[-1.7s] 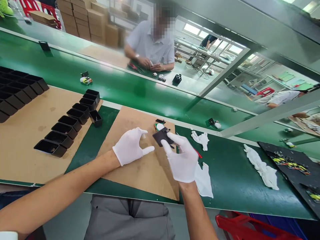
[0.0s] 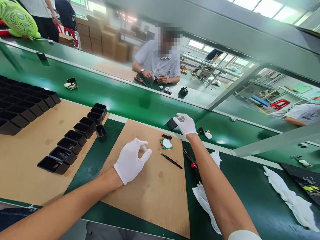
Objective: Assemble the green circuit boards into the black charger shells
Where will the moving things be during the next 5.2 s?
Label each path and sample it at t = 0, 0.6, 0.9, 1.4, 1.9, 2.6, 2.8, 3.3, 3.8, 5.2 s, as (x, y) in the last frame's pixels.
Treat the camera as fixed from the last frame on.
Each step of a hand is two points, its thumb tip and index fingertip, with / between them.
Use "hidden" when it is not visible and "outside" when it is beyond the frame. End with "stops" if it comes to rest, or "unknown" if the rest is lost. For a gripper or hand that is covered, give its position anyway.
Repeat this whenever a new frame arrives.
assembled black charger: (173, 124) (184, 124) (196, 124) (172, 120) (169, 127) stops
green circuit board with plug plate: (166, 143) (166, 143) (166, 143) (166, 143) (167, 145) (161, 151) (160, 151) (162, 155) (165, 156) (179, 163)
black charger shell: (101, 133) (101, 133) (101, 133) (101, 133) (101, 133) (101, 133) (101, 133) (101, 133) hidden (159, 169)
left hand: (147, 149)/(146, 144) (148, 150)/(148, 146) (147, 151)/(149, 147) (148, 151)/(148, 147) (147, 150)/(147, 145) (149, 150)/(146, 144) (156, 147)/(154, 144) (159, 151)/(154, 149) (122, 141)/(121, 144) (157, 171)/(164, 154)
right hand: (174, 117)/(176, 115) (187, 122)/(171, 122) (196, 124)/(182, 120) (169, 117)/(171, 116) (164, 143)/(173, 148) (155, 147)/(153, 141) (155, 148)/(152, 143) (151, 155)/(155, 145) (156, 159)/(158, 146) (182, 175)/(176, 159)

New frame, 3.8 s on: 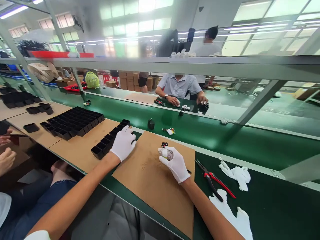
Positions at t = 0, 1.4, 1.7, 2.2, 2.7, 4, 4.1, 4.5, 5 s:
green circuit board with plug plate: (166, 153) (167, 143) (168, 144) (168, 144) (165, 149) (164, 153) (164, 153) (164, 157) (162, 153)
black charger shell: hidden (165, 170) (166, 165) (163, 170) (164, 173) (163, 177) (163, 177) (166, 177) (165, 174)
left hand: (136, 142)/(136, 144) (163, 170)/(168, 154) (158, 166)/(168, 151) (159, 175)/(167, 153) (164, 171)/(167, 159) (162, 178)/(169, 163) (163, 178)/(169, 163) (165, 179)/(166, 166) unknown
right hand: (159, 156)/(163, 148) (175, 165)/(176, 156) (173, 162)/(176, 158) (171, 164)/(176, 157) (168, 173)/(171, 159) (161, 179)/(167, 157) (161, 179)/(167, 158) (157, 177)/(164, 157) (161, 170)/(161, 166)

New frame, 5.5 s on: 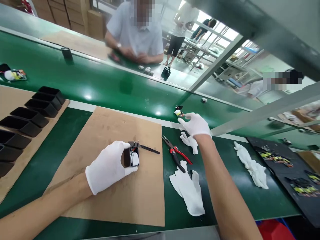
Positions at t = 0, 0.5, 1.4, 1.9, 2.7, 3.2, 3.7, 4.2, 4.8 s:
green circuit board with plug plate: (134, 158) (130, 148) (160, 159) (166, 171) (122, 156) (122, 149) (121, 145) (125, 147) (124, 148)
black charger shell: (131, 157) (127, 148) (162, 165) (167, 179) (121, 161) (123, 153) (122, 149) (127, 150) (125, 151)
green circuit board with plug plate: (179, 113) (161, 119) (146, 135) stops
black tweezers: (149, 149) (149, 149) (149, 149) (149, 149) (149, 149) (149, 149) (146, 146) (154, 158) (151, 158)
left hand: (132, 163)/(130, 150) (131, 155)/(126, 139) (101, 156)/(109, 142) (105, 147)/(111, 140) (133, 168)/(124, 145) (127, 152)/(126, 146) (126, 152)/(126, 144) (134, 155)/(127, 146) (133, 159)/(122, 149)
right hand: (177, 118)/(180, 118) (156, 120)/(159, 116) (162, 163)/(159, 156) (178, 184)/(169, 163) (132, 158)/(120, 152) (127, 148)/(125, 160) (143, 144)/(145, 146) (148, 155)/(143, 153) (147, 154)/(142, 155)

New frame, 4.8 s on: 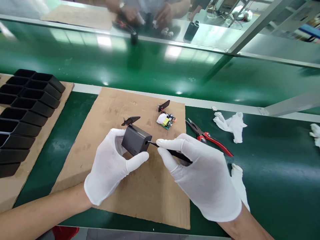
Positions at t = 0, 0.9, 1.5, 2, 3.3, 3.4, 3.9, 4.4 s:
green circuit board with plug plate: (134, 137) (131, 139) (134, 136) (134, 132) (136, 140) (135, 141) (135, 141) (127, 127)
black charger shell: (136, 141) (133, 144) (135, 140) (135, 138) (137, 145) (137, 146) (137, 146) (129, 131)
black tweezers: (173, 152) (163, 152) (165, 149) (169, 143) (165, 151) (165, 152) (164, 153) (169, 143)
left hand: (147, 151)/(132, 138) (143, 151)/(126, 137) (145, 148)/(131, 135) (142, 141)/(141, 134) (143, 150)/(129, 139) (142, 150)/(130, 139) (143, 152)/(130, 139) (127, 121)/(128, 128)
right hand: (166, 146)/(158, 147) (158, 149)/(142, 139) (160, 147)/(146, 141) (163, 138)/(151, 138) (156, 146)/(144, 143) (155, 146)/(144, 145) (154, 146)/(144, 147) (159, 138)/(149, 135)

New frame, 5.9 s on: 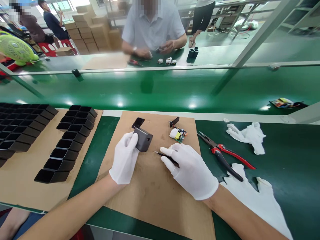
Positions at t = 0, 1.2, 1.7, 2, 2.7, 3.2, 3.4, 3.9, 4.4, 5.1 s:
green circuit board with plug plate: (142, 137) (164, 174) (163, 173) (163, 174) (162, 163) (151, 145) (146, 138) (155, 148) (156, 147) (162, 145)
black charger shell: (143, 140) (161, 173) (160, 172) (161, 173) (155, 162) (144, 147) (139, 139) (148, 147) (150, 147) (138, 139)
red and black pliers: (218, 149) (218, 149) (218, 149) (218, 149) (218, 149) (218, 149) (218, 149) (226, 149) (194, 161) (201, 160)
left hand: (136, 133)/(141, 134) (164, 169)/(166, 155) (164, 169)/(165, 154) (163, 168)/(163, 156) (159, 158)/(157, 153) (149, 148)/(147, 138) (147, 145)/(142, 133) (150, 149)/(149, 138) (149, 148)/(150, 136) (138, 141)/(144, 133)
right hand: (165, 154)/(161, 150) (163, 161)/(167, 160) (171, 159)/(168, 162) (168, 163)/(168, 163) (170, 149)/(170, 154) (169, 156)/(171, 155) (182, 143)/(188, 148) (230, 153)/(235, 163) (195, 165)/(208, 175) (199, 163)/(213, 175)

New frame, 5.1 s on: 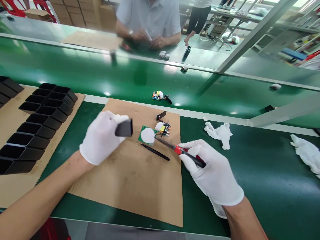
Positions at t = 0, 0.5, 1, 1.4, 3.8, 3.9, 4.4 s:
black charger shell: (124, 128) (125, 125) (131, 127) (134, 125) (121, 124) (121, 124) (121, 128)
red and black pliers: (181, 151) (178, 150) (203, 139) (206, 138) stops
left hand: (124, 130)/(130, 122) (127, 129)/(127, 118) (131, 132)/(130, 121) (136, 133)/(128, 119) unknown
right hand: (180, 153)/(190, 164) (181, 148)/(191, 162) (210, 149)/(214, 151) (152, 139)/(155, 141) unknown

